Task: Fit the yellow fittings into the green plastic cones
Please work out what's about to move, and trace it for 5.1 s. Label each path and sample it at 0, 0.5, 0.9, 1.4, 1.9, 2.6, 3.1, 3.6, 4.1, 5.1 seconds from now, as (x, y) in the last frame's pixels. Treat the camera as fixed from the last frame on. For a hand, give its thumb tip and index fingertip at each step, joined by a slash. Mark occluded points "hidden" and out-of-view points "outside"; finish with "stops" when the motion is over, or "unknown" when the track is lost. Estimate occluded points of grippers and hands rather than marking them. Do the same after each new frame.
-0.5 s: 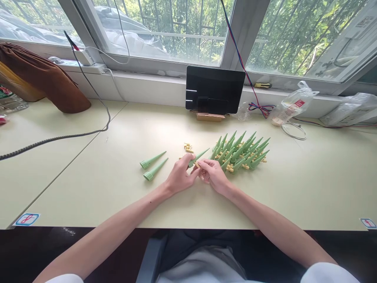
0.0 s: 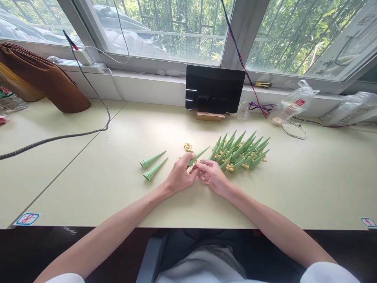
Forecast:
left hand: (198, 167)/(196, 161) (196, 168)/(196, 164) (197, 169)/(196, 162) (197, 168)/(196, 162) (197, 169)/(196, 163) (198, 168)/(196, 162) (196, 168)/(196, 162) (195, 166)/(199, 157) (199, 161)/(204, 160) (199, 163)/(199, 170)
right hand: (196, 163)/(197, 170) (195, 166)/(195, 172) (197, 162)/(197, 171) (195, 163)/(196, 171) (196, 163)/(195, 172) (197, 162)/(195, 169) (196, 164)/(198, 173) (199, 164)/(202, 170) (197, 168)/(204, 173) (197, 170)/(202, 174)

